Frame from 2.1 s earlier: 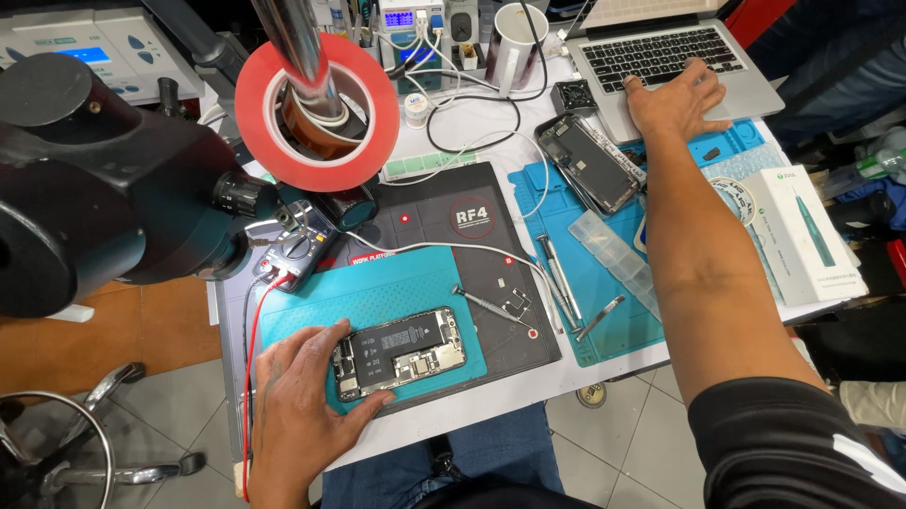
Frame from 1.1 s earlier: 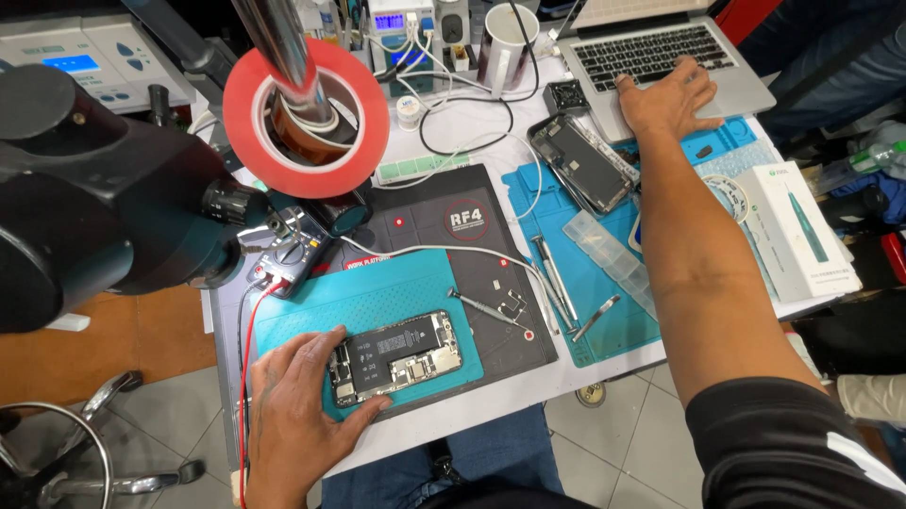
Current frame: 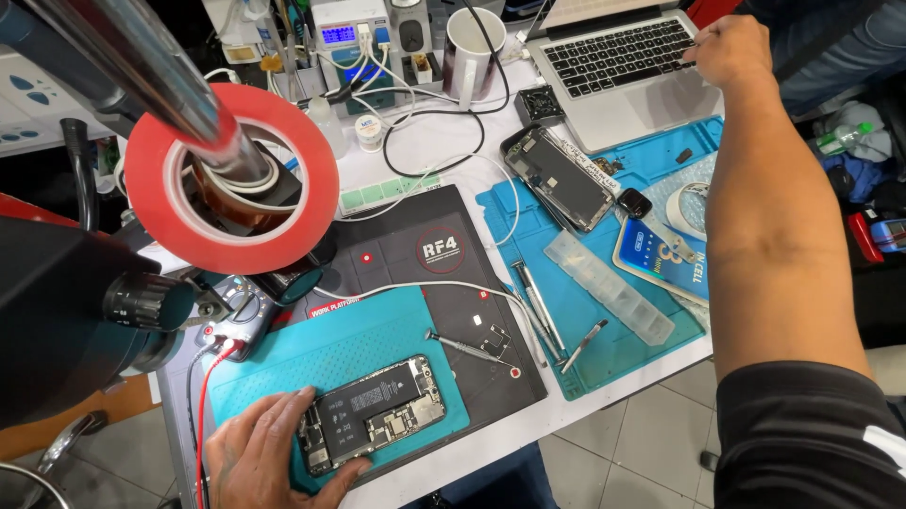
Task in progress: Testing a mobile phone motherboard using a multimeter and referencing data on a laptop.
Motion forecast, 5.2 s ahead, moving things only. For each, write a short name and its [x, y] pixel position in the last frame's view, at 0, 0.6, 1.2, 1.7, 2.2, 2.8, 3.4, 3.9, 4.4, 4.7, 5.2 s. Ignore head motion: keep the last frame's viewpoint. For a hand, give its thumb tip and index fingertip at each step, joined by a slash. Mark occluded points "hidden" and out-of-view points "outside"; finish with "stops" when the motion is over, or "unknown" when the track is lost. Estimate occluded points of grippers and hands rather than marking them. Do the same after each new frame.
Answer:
silver precision screwdriver with black cap: [539, 305] [539, 305] [539, 305] [539, 305] [539, 305] [539, 305] [531, 294] [539, 286] [545, 285] stops
left hand: [365, 465]/[307, 388] [363, 474]/[307, 389] [365, 469]/[306, 393] [321, 472]/[308, 407] [366, 464]/[310, 397] [335, 492]/[263, 432] [336, 480]/[285, 419] [350, 472]/[338, 450] [362, 431]/[366, 458] [355, 439]/[376, 452] [367, 439]/[385, 446]
right hand: [715, 43]/[694, 51] [721, 43]/[696, 45] [728, 18]/[711, 29] outside/[688, 48] [630, 155]/[634, 134] [552, 292]/[552, 283] [531, 284]/[532, 266] [549, 277]/[544, 254] [552, 277]/[551, 257] [558, 279]/[559, 259] [556, 278]/[562, 261]

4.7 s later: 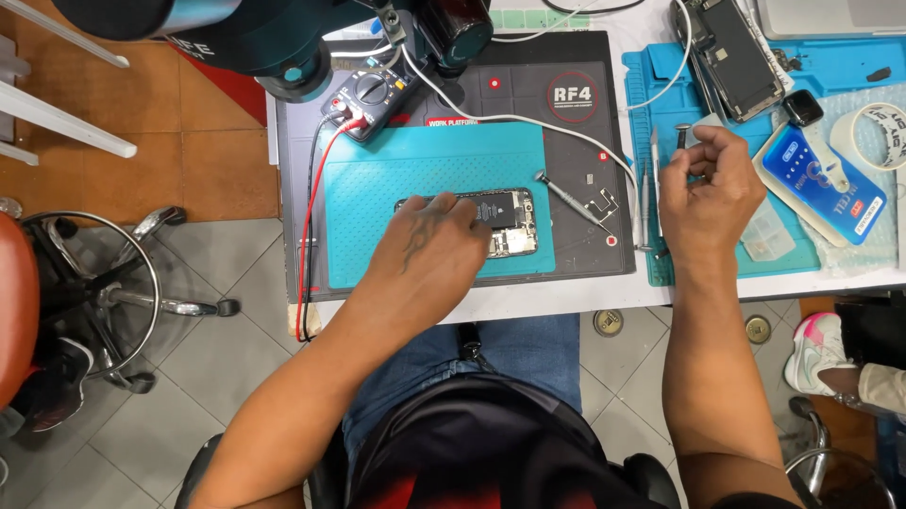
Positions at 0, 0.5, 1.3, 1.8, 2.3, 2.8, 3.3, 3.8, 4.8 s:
silver precision screwdriver with black cap: [682, 150] [682, 149] [683, 147] [683, 147] [683, 147] [681, 145] [669, 148] [667, 148] [660, 150]
left hand: [440, 247]/[458, 264] [452, 249]/[468, 261] [444, 239]/[464, 252] [444, 238]/[462, 249] [462, 247]/[468, 251] [426, 254]/[440, 257] [441, 252]/[453, 226] [448, 258]/[454, 242] [466, 262]/[458, 220]
right hand: [687, 155]/[700, 130] [686, 154]/[703, 134] [686, 153]/[707, 133] [686, 153]/[707, 133] [686, 153]/[708, 134] [684, 152]/[707, 133] [677, 152]/[690, 134] [675, 153]/[689, 136] [667, 151]/[676, 139]

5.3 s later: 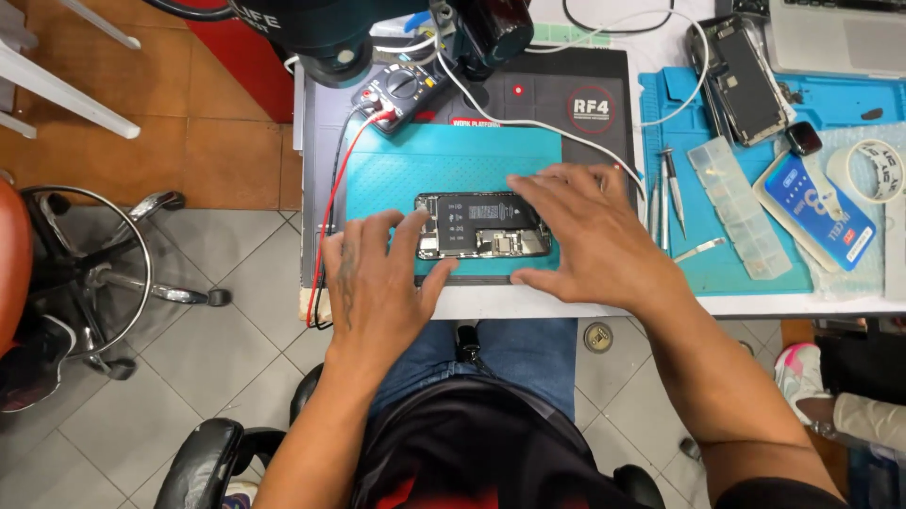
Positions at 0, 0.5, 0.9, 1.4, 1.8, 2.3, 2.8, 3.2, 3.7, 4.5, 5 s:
opened smartphone with exposed battery and motherboard: [483, 226] [492, 251] [490, 250] [499, 240] [495, 230] stops
black digital multimeter with test leads: [405, 91] [405, 91] [405, 91] [405, 91] [405, 91] [411, 112] [400, 137] [402, 131] [397, 135] [404, 148] [406, 149]
left hand: [455, 260]/[422, 216] [454, 226]/[438, 206] [481, 297]/[451, 259] [514, 300]/[486, 201] [473, 265]/[479, 169] [413, 162]/[382, 105] [413, 194]/[396, 127] [407, 175]/[409, 141] [413, 178]/[387, 133] [421, 205]/[384, 140] [424, 204]/[384, 140]
right hand: [518, 283]/[515, 181] [499, 327]/[514, 233] [488, 323]/[527, 250] [511, 317]/[527, 284] [538, 313]/[561, 296] [547, 295]/[564, 286] [544, 299]/[561, 290] [541, 302]/[558, 296] [539, 301]/[553, 298] stops

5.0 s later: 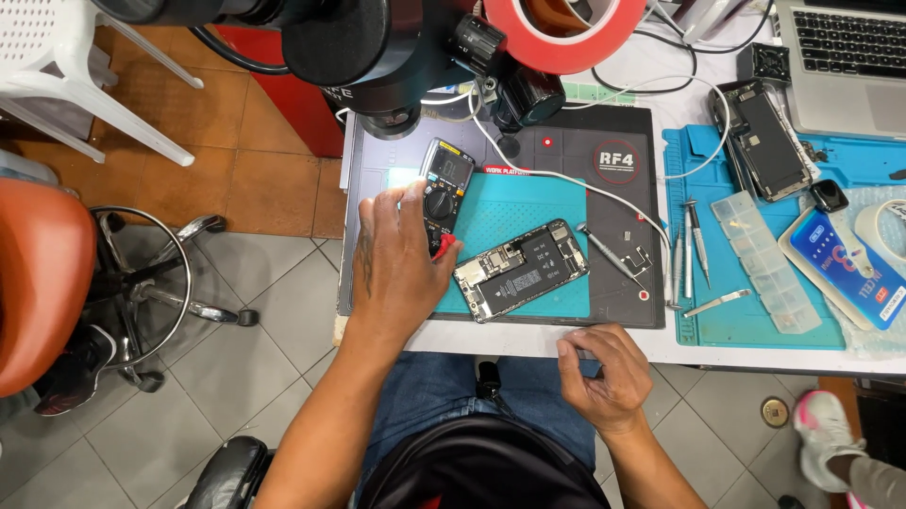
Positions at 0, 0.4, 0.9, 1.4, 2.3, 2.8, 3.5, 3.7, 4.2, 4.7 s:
black digital multimeter with test leads: [442, 192] [441, 191] [442, 191] [449, 191] [475, 199] [449, 204] [450, 200] [444, 194] [463, 199] [471, 206]
left hand: [454, 241]/[422, 183] [454, 243]/[422, 183] [454, 244]/[424, 183] [447, 237]/[425, 184] [467, 241]/[440, 199] [455, 244]/[435, 195] [455, 237]/[426, 192] [452, 229]/[420, 182] [466, 234]/[432, 188] [470, 241]/[437, 206]

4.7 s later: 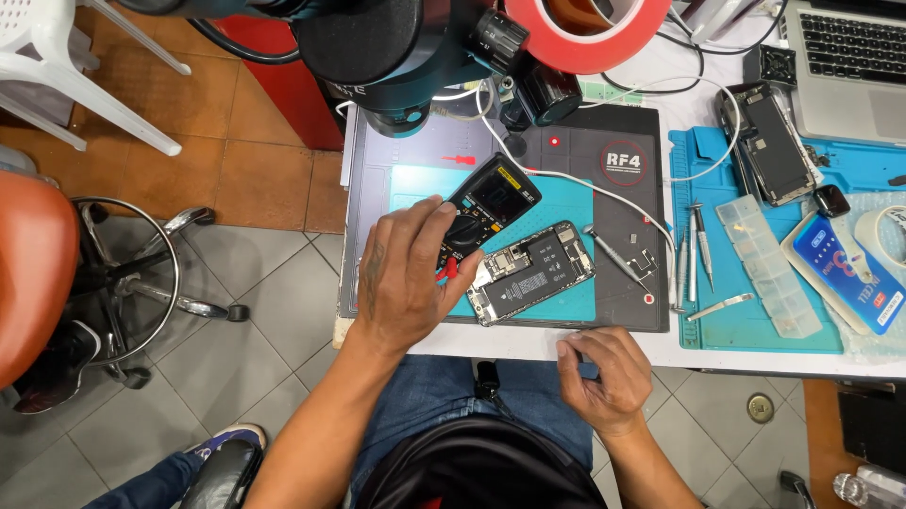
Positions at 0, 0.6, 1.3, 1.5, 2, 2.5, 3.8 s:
right hand: [562, 341]/[572, 343] [556, 299]/[617, 236] [468, 219]/[506, 158] [470, 216]/[504, 155] [471, 214]/[503, 157] [474, 222]/[500, 153] [486, 230]/[501, 160]

